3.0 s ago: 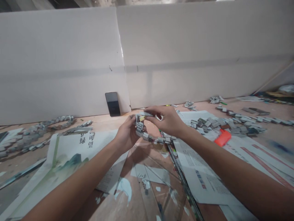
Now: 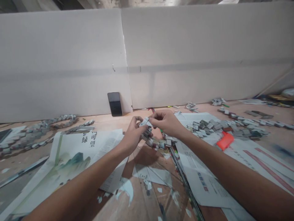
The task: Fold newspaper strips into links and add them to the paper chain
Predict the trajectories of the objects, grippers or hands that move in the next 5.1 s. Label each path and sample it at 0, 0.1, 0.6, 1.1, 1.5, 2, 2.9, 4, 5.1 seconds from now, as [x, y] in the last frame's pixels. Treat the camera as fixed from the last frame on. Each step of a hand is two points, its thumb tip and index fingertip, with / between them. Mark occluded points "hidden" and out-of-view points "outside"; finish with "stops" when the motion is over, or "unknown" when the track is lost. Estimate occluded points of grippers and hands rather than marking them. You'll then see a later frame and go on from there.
long folded paper chain: [153, 142] [153, 142] [150, 138] [151, 134] [152, 136] [154, 137] [159, 136] [143, 112] [200, 130]
left hand: [150, 125]/[142, 121] [151, 126]/[142, 121] [147, 122]/[140, 118] [145, 119]/[148, 122] [146, 120]/[149, 122] [147, 121]/[150, 123] [144, 122]/[139, 117] [101, 92]/[97, 90] [149, 132]/[154, 133]
right hand: [150, 120]/[154, 125] [150, 119]/[153, 124] [147, 118]/[147, 118] [148, 115]/[150, 120] [148, 117]/[147, 120] [150, 120]/[151, 123] [146, 122]/[146, 126] [162, 124]/[156, 118] [240, 108]/[239, 99]

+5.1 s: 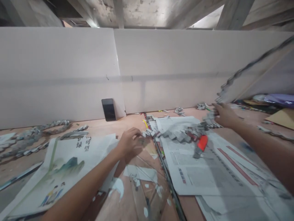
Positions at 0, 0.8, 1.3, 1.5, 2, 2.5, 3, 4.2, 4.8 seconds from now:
long folded paper chain: [188, 132] [207, 128] [210, 133] stops
printed newspaper strip: [105, 157] [105, 157] [105, 157] [99, 164] [113, 158] [144, 163] [135, 176] [131, 166] [125, 161]
left hand: [139, 136]/[144, 137] [131, 127]/[132, 126] [131, 155]/[134, 146] [129, 160]/[130, 144] [109, 163]/[113, 146] [141, 173]/[137, 144] [131, 156]/[130, 148] [122, 150]/[130, 146] [114, 146]/[122, 137]
right hand: [216, 113]/[215, 105] [177, 134]/[170, 128] [158, 153]/[155, 143] [147, 184]/[145, 159] [154, 161]/[150, 146] [143, 164]/[140, 155] [143, 166]/[141, 157] [145, 164]/[140, 152] [142, 162]/[141, 158]

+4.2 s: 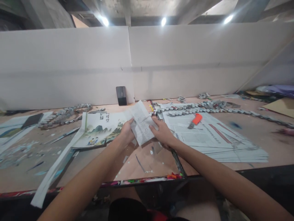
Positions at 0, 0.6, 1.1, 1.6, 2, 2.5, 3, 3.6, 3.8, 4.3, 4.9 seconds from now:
printed newspaper strip: [142, 123] [138, 117] [146, 120] [142, 122] [142, 124] [144, 130] [149, 120] [140, 123] [141, 125] [148, 135] [151, 140]
left hand: [134, 118]/[140, 117] [130, 113]/[135, 108] [132, 119]/[132, 116] [126, 115]/[126, 114] [126, 110]/[130, 110] [136, 116]/[138, 113] [134, 114]/[141, 113] [143, 121]/[144, 120] [141, 117]/[150, 121] [150, 124]/[154, 129] [148, 121]/[146, 126]
right hand: [151, 126]/[147, 120] [149, 123]/[148, 123] [159, 121]/[157, 121] [162, 123]/[154, 123] [158, 120]/[152, 119] [151, 133]/[145, 123] [154, 118]/[148, 123] [148, 131]/[143, 120] [146, 133]/[141, 120] [151, 119]/[151, 120] [151, 120]/[151, 123]

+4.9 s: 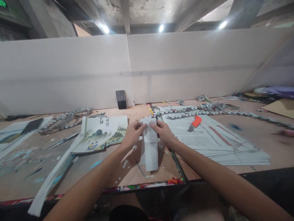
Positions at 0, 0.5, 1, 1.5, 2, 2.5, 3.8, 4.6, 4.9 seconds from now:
printed newspaper strip: [150, 144] [150, 146] [149, 146] [150, 147] [150, 143] [149, 142] [148, 130] [143, 123] [144, 123]
left hand: [147, 125]/[145, 130] [147, 125]/[146, 128] [146, 124]/[143, 131] [147, 124]/[145, 131] [152, 130]/[152, 132] [151, 130]/[152, 132] [149, 129]/[150, 131] [144, 124]/[145, 124] [147, 127]/[148, 128]
right hand: [150, 124]/[150, 126] [149, 125]/[149, 126] [149, 126]/[149, 128] [152, 121]/[154, 127] [154, 119]/[155, 126] [153, 120]/[155, 128] [152, 122]/[156, 129] [147, 131]/[152, 137] [150, 126]/[152, 134]

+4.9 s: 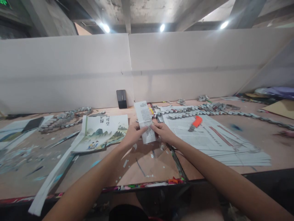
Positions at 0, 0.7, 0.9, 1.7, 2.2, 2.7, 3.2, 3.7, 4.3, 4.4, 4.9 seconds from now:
printed newspaper strip: [145, 122] [140, 118] [139, 117] [145, 131] [149, 127] [149, 128] [149, 128] [146, 140] [146, 106] [147, 109] [148, 110]
left hand: [148, 127]/[149, 128] [143, 121]/[143, 121] [141, 120]/[141, 119] [146, 134]/[150, 128] [140, 132]/[144, 132] [143, 133]/[149, 128] [154, 131]/[153, 133] [154, 130]/[154, 136] [151, 94]/[151, 96] [150, 96]/[150, 97] [149, 99]/[151, 98]
right hand: [150, 126]/[153, 134] [148, 134]/[151, 137] [147, 136]/[150, 138] [150, 128]/[152, 129] [151, 124]/[154, 123] [153, 124]/[152, 123] [152, 123]/[152, 124] [154, 121]/[156, 126] [151, 92]/[152, 96] [150, 92]/[150, 95] [152, 95]/[151, 97]

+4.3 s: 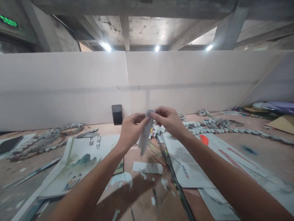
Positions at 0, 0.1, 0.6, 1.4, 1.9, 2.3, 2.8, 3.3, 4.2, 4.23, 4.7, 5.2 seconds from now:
printed newspaper strip: [146, 131] [146, 135] [147, 136] [148, 134] [149, 132] [148, 135] [148, 135] [148, 137] [149, 138] [149, 138] [151, 140] [152, 141]
right hand: [151, 115]/[152, 118] [149, 114]/[149, 116] [152, 116]/[150, 117] [151, 118]/[152, 118] [151, 118]/[152, 118] [150, 119]/[151, 117] stops

